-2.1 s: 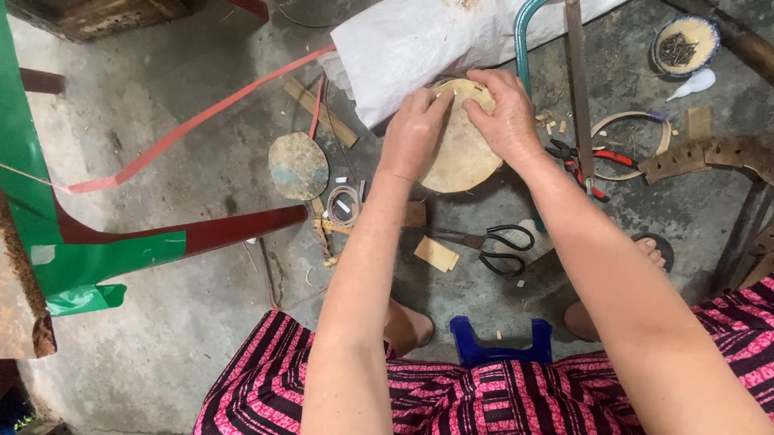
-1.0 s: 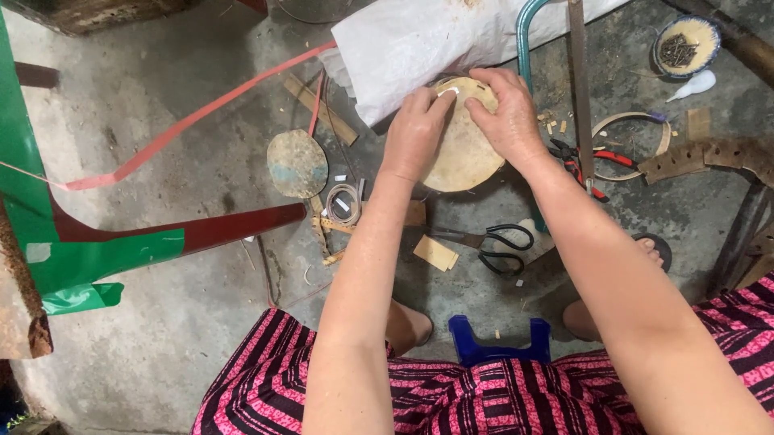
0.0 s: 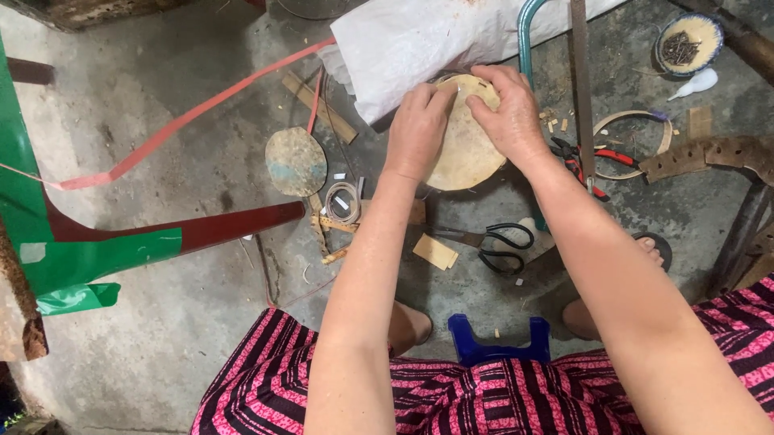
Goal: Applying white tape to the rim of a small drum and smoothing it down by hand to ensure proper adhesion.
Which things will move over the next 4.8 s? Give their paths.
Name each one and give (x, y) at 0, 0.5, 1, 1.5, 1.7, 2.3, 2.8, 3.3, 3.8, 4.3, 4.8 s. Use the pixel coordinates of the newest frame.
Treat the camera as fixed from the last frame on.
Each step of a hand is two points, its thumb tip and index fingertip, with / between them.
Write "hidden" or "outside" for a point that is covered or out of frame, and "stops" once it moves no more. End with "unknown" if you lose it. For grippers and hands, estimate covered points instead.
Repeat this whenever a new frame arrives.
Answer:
small white tape strip: hidden hidden hidden (456, 88) (458, 87) (441, 90) (439, 90) hidden hidden hidden hidden
left hand: (448, 108)/(453, 86) (449, 110)/(455, 86) (451, 108)/(455, 86) (451, 95)/(447, 79) (453, 81)/(445, 70) (427, 119)/(411, 96) (429, 114)/(418, 92) (430, 112)/(419, 91) (434, 110)/(423, 89) stops
right hand: (473, 101)/(474, 72) (474, 101)/(474, 72) (475, 101)/(475, 71) (476, 99)/(475, 70) (476, 101)/(476, 70) (469, 96)/(456, 77) (445, 79)/(442, 73) (459, 77)/(457, 67) (463, 84)/(457, 73) stops

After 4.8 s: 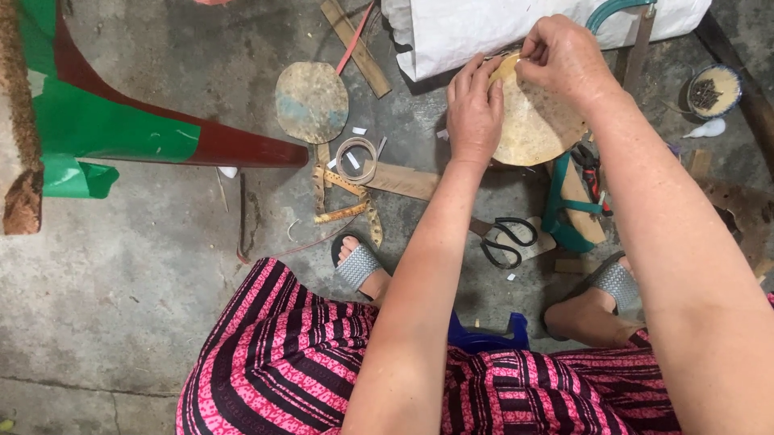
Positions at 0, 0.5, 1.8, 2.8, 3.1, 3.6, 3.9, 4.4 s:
right hand: (525, 68)/(532, 55) (537, 69)/(525, 60) (539, 70)/(533, 60) (535, 53)/(539, 43) (531, 55)/(537, 44) (531, 64)/(539, 46) stops

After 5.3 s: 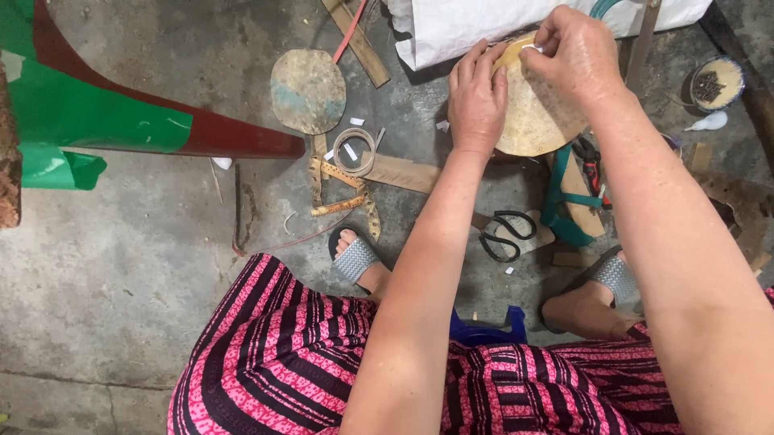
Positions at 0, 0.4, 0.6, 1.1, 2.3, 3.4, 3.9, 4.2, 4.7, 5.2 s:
left hand: (503, 72)/(500, 45) (502, 72)/(500, 44) (502, 72)/(499, 45) (501, 72)/(500, 47) (500, 72)/(498, 46) (496, 73)/(495, 46) (496, 73)/(495, 48) (495, 76)/(495, 49) (516, 54)/(516, 47) (508, 63)/(506, 58)
right hand: (531, 56)/(545, 44) (539, 46)/(547, 44) (529, 57)/(545, 47) (533, 52)/(544, 45) (534, 57)/(534, 45) (523, 58)/(524, 49) (546, 39)/(552, 34) (524, 88)/(559, 30) (518, 92)/(556, 35) (516, 91)/(552, 36)

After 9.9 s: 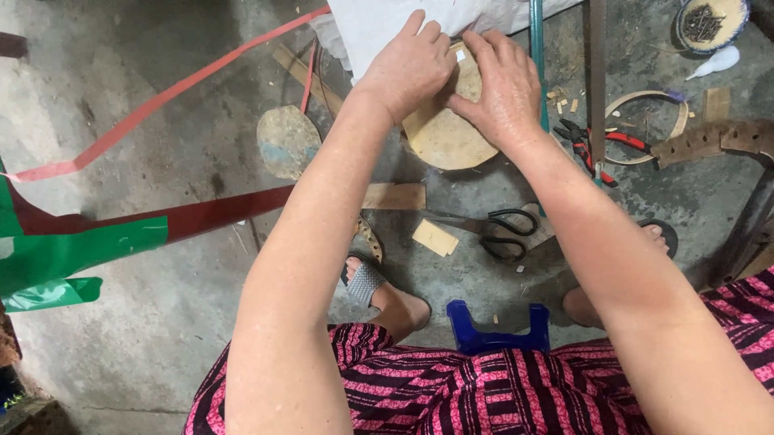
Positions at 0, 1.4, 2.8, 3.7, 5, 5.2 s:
left hand: (436, 62)/(437, 54) (437, 63)/(437, 53) (447, 56)/(445, 44) (431, 64)/(433, 55) (442, 77)/(435, 70) (446, 54)/(439, 57)

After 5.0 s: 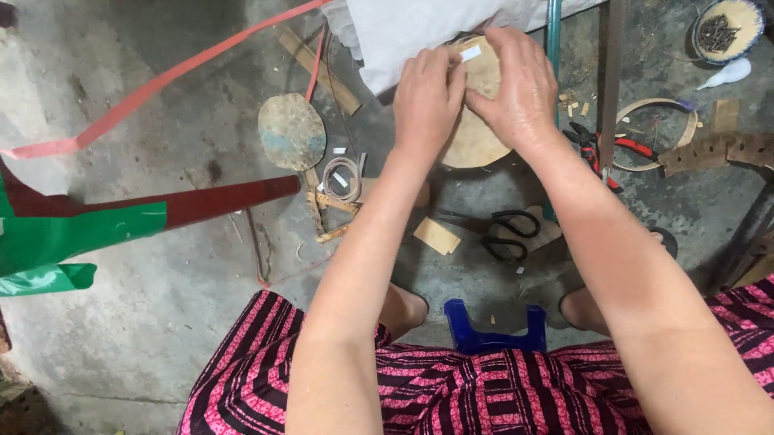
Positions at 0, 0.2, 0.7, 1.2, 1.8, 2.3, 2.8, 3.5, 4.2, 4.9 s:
left hand: (460, 70)/(453, 62) (463, 46)/(456, 49) (465, 53)/(459, 51) (458, 53)/(457, 52) (462, 49)/(461, 55) (474, 46)/(466, 52) (460, 45)/(454, 57) (456, 47)/(454, 55) (465, 52)/(454, 54) (444, 63)/(441, 68)
right hand: (472, 91)/(489, 32) (474, 92)/(490, 31) (481, 92)/(497, 28) (477, 93)/(493, 29) (476, 90)/(492, 30) (492, 85)/(492, 30) (474, 92)/(492, 29) (478, 96)/(492, 30) (480, 94)/(493, 28) (468, 92)/(492, 25)

